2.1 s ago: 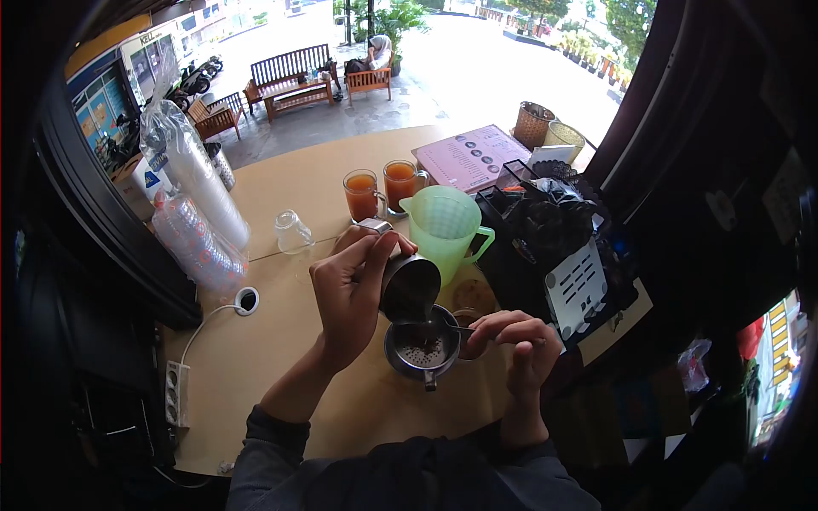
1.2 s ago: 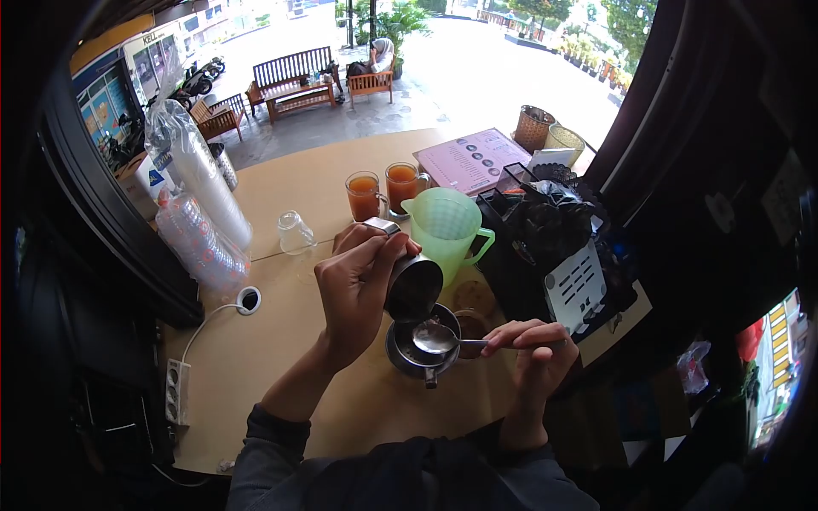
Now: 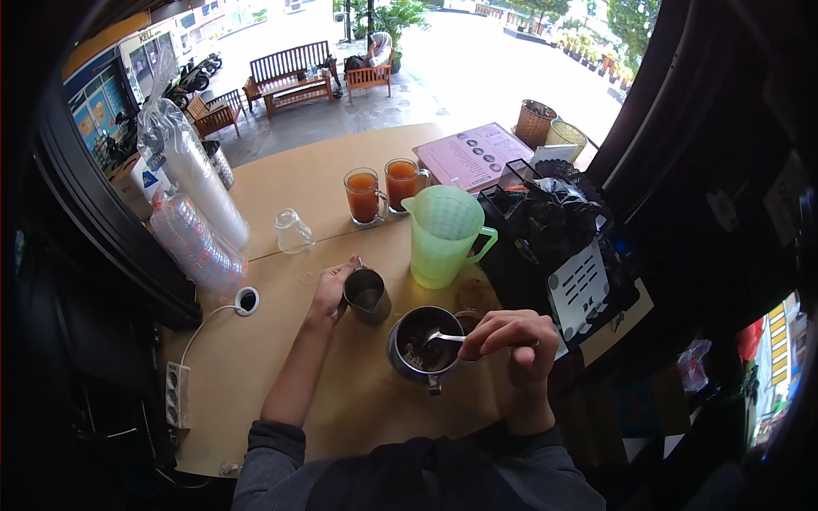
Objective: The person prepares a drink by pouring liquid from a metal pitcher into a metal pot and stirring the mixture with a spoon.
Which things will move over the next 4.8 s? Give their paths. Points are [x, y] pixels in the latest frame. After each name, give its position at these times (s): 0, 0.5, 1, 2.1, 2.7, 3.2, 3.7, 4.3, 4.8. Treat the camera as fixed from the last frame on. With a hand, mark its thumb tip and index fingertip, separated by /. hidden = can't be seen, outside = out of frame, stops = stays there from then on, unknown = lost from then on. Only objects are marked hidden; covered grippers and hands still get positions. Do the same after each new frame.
metal spoon: [451, 337] [446, 330] [449, 329] [446, 352] [451, 341] [430, 345] [443, 332] [437, 341] [441, 335]
left hand: [351, 254]/[365, 268] [360, 264]/[358, 276] [371, 309]/[442, 314] [380, 342]/[426, 316] [381, 336]/[426, 315] [382, 336]/[425, 315] [382, 335]/[427, 316] [388, 331]/[426, 314] [400, 330]/[425, 314]
right hand: [520, 368]/[475, 348] [521, 363]/[476, 342] [517, 388]/[481, 351] [531, 416]/[483, 380] [522, 434]/[481, 377] [494, 416]/[449, 372] [513, 403]/[469, 365] [503, 406]/[463, 368] [525, 357]/[480, 344]

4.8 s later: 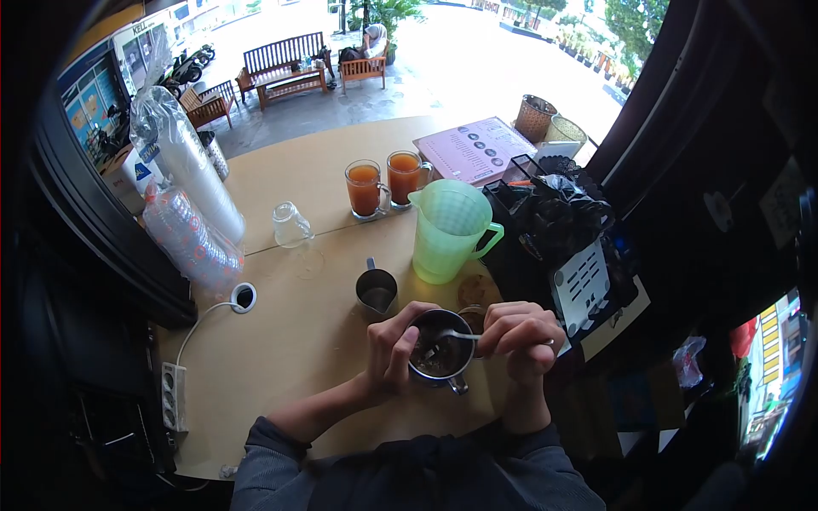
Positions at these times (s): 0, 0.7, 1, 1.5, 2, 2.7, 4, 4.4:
small metal pitcher: [377, 291] [377, 291] [377, 291] [378, 293] [372, 292] [402, 280] [423, 295] [431, 292]
metal spoon: [463, 336] [458, 331] [464, 338] [463, 347] [474, 341] [479, 344] [476, 358] [485, 358]
left hand: [414, 330]/[437, 312] [413, 325]/[437, 310] [351, 286]/[363, 272] [360, 262]/[383, 265] [350, 260]/[368, 255] [377, 244]/[387, 213] [416, 283]/[416, 246] [427, 280]/[425, 242]
right hand: [550, 357]/[499, 344] [543, 358]/[496, 342] [560, 364]/[510, 353] [558, 373]/[508, 359] [576, 370]/[526, 359] [578, 379]/[535, 358] [576, 389]/[532, 367] [562, 392]/[526, 364]

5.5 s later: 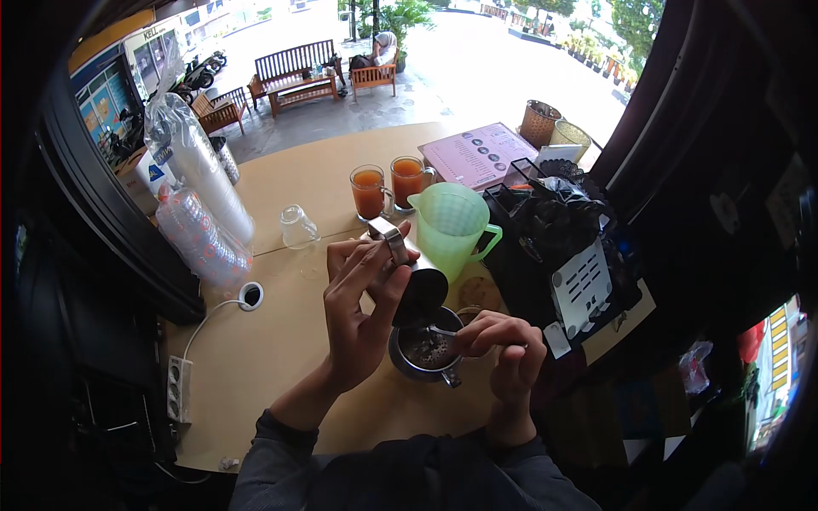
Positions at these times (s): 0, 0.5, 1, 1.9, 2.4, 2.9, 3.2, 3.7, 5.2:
left hand: [403, 270]/[400, 234] [403, 271]/[400, 235] [409, 274]/[408, 241] [418, 289]/[416, 253] [403, 279]/[400, 243] [408, 284]/[402, 239] [408, 283]/[405, 245] [423, 284]/[421, 249] [416, 288]/[413, 256]
right hand: [526, 351]/[479, 346] [530, 345]/[480, 342] [526, 354]/[479, 342] [531, 353]/[478, 343] [537, 344]/[488, 338] [538, 340]/[489, 336] [548, 340]/[496, 334] [472, 425]/[464, 375] [523, 391]/[477, 364]

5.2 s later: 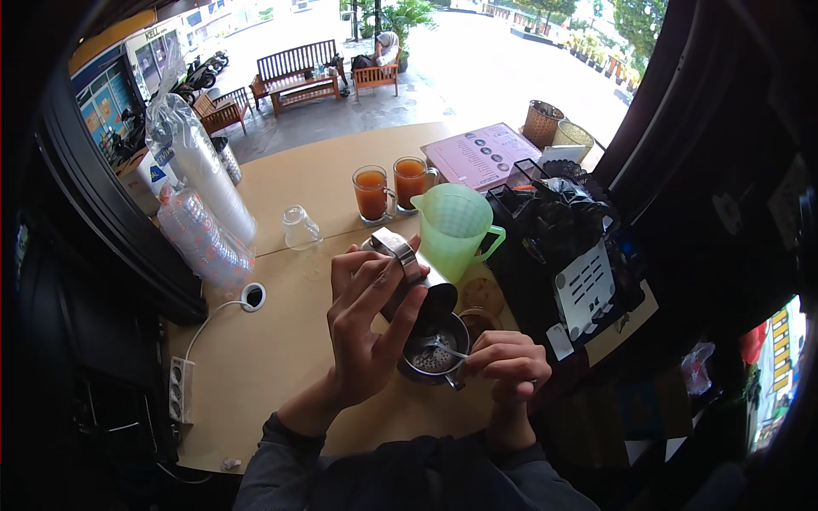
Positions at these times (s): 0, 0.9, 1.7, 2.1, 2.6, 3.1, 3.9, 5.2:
small metal pitcher: [424, 289] [382, 302] stops
metal spoon: [451, 350] [453, 349] [470, 351] [539, 350] [511, 344] [496, 338] [493, 328] [518, 371]
left hand: [419, 292]/[416, 259] [362, 273]/[373, 267] [360, 287]/[359, 278] [382, 318]/[429, 304] [389, 318]/[431, 306] [389, 316]/[431, 316] [389, 318]/[429, 319] [392, 325]/[429, 317]
right hand: [527, 394]/[480, 367] [521, 407]/[490, 373] [534, 410]/[501, 376] [620, 393]/[587, 372] [548, 331]/[537, 338] [521, 329]/[517, 332] [517, 320]/[511, 324] [604, 425]/[571, 396]

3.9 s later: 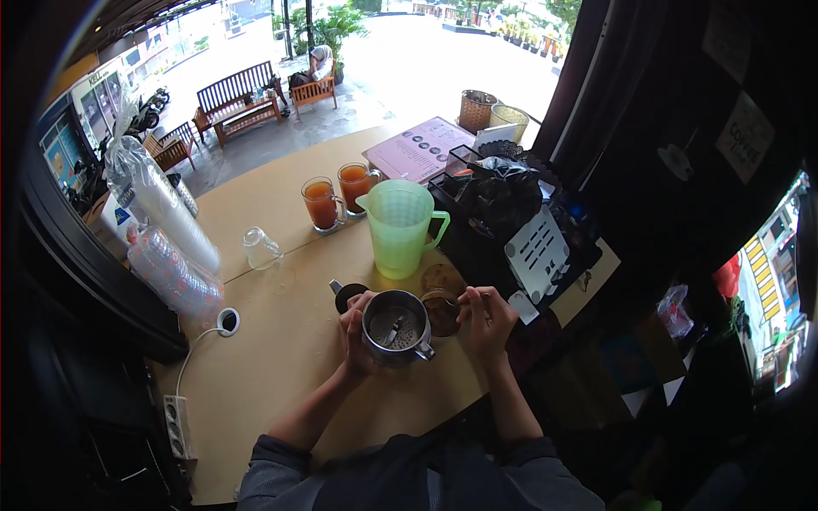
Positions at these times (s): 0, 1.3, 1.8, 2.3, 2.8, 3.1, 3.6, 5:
small metal pitcher: [349, 296] [349, 296] [349, 296] [349, 296] [349, 296] [349, 296] [355, 298] [352, 261]
metal spoon: [451, 303] [476, 329] [430, 327] [440, 320] [482, 306] [451, 314] [467, 317] [490, 305]
left hand: [353, 309]/[390, 305] [355, 313]/[390, 303] [358, 310]/[392, 301] [354, 310]/[395, 301] [366, 303]/[387, 288] [310, 264]/[323, 274] [336, 269]/[349, 284] [318, 225]/[332, 196]
right hand: [472, 290]/[468, 295] [572, 364]/[534, 345] [496, 364]/[470, 348] [506, 338]/[482, 337] [564, 332]/[534, 324] [490, 328]/[473, 328] [531, 307]/[506, 315] [592, 313]/[558, 316]

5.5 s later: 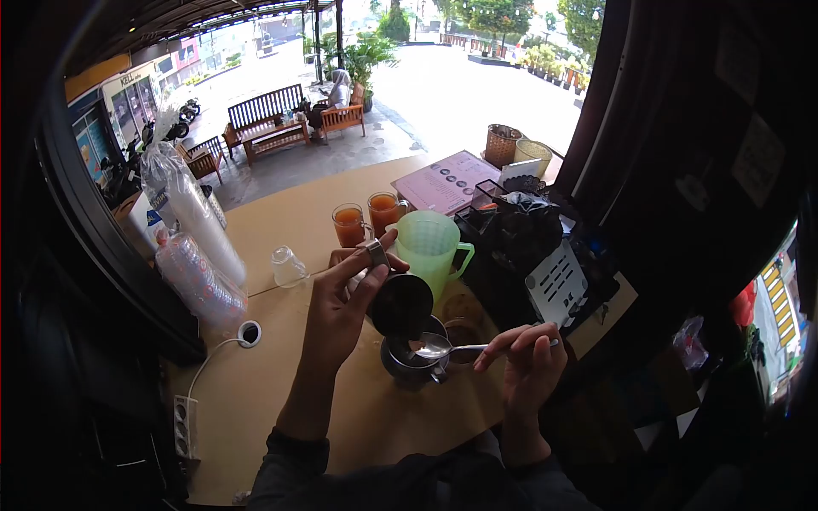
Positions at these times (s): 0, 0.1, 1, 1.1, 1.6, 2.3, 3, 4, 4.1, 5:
small metal pitcher: [400, 303] [403, 303] [412, 306] [411, 307] [407, 307] [403, 305] [373, 325] [369, 318] stops
metal spoon: [458, 347] [457, 348] [452, 350] [453, 350] [459, 345] [435, 337] [420, 330] [425, 356] [421, 340] [429, 336]
left hand: [384, 270]/[392, 237] [389, 271]/[397, 238] [402, 288]/[413, 252] [402, 288]/[413, 252] [394, 285]/[405, 248] [385, 278]/[390, 246] [360, 300]/[370, 297] [370, 298]/[428, 320] [374, 299]/[430, 323] [399, 314]/[429, 324]
right hand: [554, 338]/[519, 343] [549, 338]/[514, 343] [537, 334]/[507, 347] [538, 335]/[507, 347] [553, 358]/[509, 353] [491, 360]/[464, 350] [469, 345]/[451, 349] [494, 365]/[456, 361] [482, 361]/[446, 353] [486, 388]/[455, 357]

